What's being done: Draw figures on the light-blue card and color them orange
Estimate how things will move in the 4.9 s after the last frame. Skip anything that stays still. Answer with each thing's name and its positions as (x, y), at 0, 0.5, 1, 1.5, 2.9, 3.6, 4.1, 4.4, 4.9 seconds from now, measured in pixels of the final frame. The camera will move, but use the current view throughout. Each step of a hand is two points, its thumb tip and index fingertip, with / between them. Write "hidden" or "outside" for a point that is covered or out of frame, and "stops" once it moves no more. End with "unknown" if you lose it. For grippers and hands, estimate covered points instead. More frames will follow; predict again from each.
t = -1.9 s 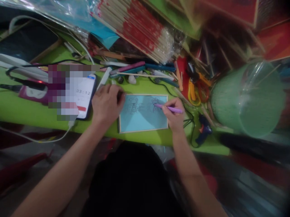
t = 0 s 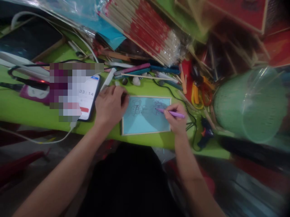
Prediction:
purple pen: (171, 113) (171, 114) (171, 114) (171, 115) (180, 111) (178, 112) (179, 113) stops
right hand: (164, 111)/(167, 112) (163, 112)/(167, 113) (164, 112)/(167, 114) (164, 113)/(168, 114) (172, 108)/(175, 110) (172, 108)/(174, 111) stops

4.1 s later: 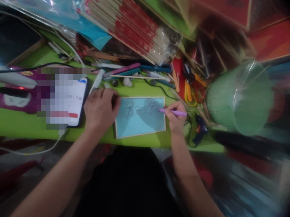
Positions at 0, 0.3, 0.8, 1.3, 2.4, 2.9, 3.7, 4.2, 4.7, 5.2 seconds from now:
purple pen: (173, 112) (172, 112) (173, 113) (172, 113) (176, 103) (173, 101) (172, 103) (172, 104) (174, 103) (177, 103)
left hand: (118, 97)/(118, 96) (118, 97)/(118, 96) (118, 97)/(118, 97) (118, 97)/(118, 96) (117, 96)/(119, 99) (117, 95)/(119, 97) (113, 110)/(113, 103) (120, 127)/(116, 113) (122, 127)/(120, 113) (126, 128)/(120, 115)
right hand: (166, 109)/(168, 111) (165, 109)/(168, 111) (166, 110)/(169, 112) (166, 110)/(168, 112) (173, 102)/(171, 95) (169, 101)/(169, 94) (168, 100)/(168, 93) (168, 100)/(168, 94) (169, 100)/(171, 93) (174, 99)/(175, 93)

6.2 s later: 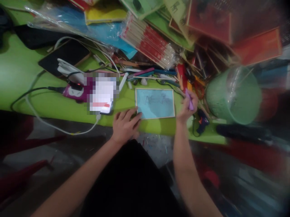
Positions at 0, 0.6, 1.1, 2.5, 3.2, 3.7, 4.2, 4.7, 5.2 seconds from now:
purple pen: (189, 100) (162, 111) (160, 112) (160, 112) (160, 111) (162, 112) (163, 111) (161, 111) (159, 111)
right hand: (189, 99)/(188, 92) (156, 109)/(158, 109) (153, 110)/(156, 112) (153, 110)/(156, 112) (154, 108)/(157, 111) (155, 110)/(158, 112) (157, 107)/(159, 110) (154, 109)/(158, 110) (152, 109)/(155, 111)

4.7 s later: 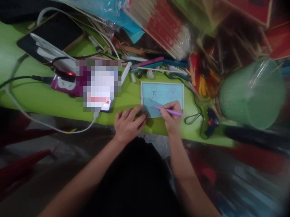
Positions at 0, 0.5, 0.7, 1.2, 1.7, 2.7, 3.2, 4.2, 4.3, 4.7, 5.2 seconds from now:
right hand: (161, 108)/(165, 110) (159, 108)/(162, 110) (158, 108)/(161, 110) (157, 110)/(161, 113) (159, 111)/(163, 114) (164, 106)/(168, 111) (165, 109)/(168, 113) (162, 111)/(165, 114) stops

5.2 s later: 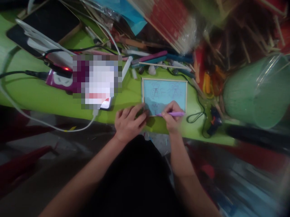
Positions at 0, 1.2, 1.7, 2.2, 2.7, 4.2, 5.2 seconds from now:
right hand: (163, 111)/(167, 115) (164, 110)/(168, 113) (164, 110)/(167, 114) (163, 111)/(167, 114) (162, 110)/(165, 113) (165, 110)/(169, 114) (168, 107)/(171, 113)

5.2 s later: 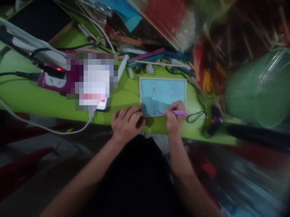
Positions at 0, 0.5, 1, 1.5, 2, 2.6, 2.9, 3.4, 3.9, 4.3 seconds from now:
purple pen: (174, 112) (171, 113) (170, 113) (181, 108) (198, 108) (189, 110) stops
left hand: (144, 116)/(142, 116) (144, 116)/(142, 115) (143, 116)/(142, 115) (144, 116)/(142, 115) (139, 107)/(144, 100) (139, 97)/(146, 87) stops
right hand: (167, 108)/(170, 113) (163, 110)/(167, 114) (162, 110)/(166, 114) (177, 104)/(178, 103) (196, 105)/(193, 102) (182, 107)/(183, 106) (181, 106)/(183, 106) stops

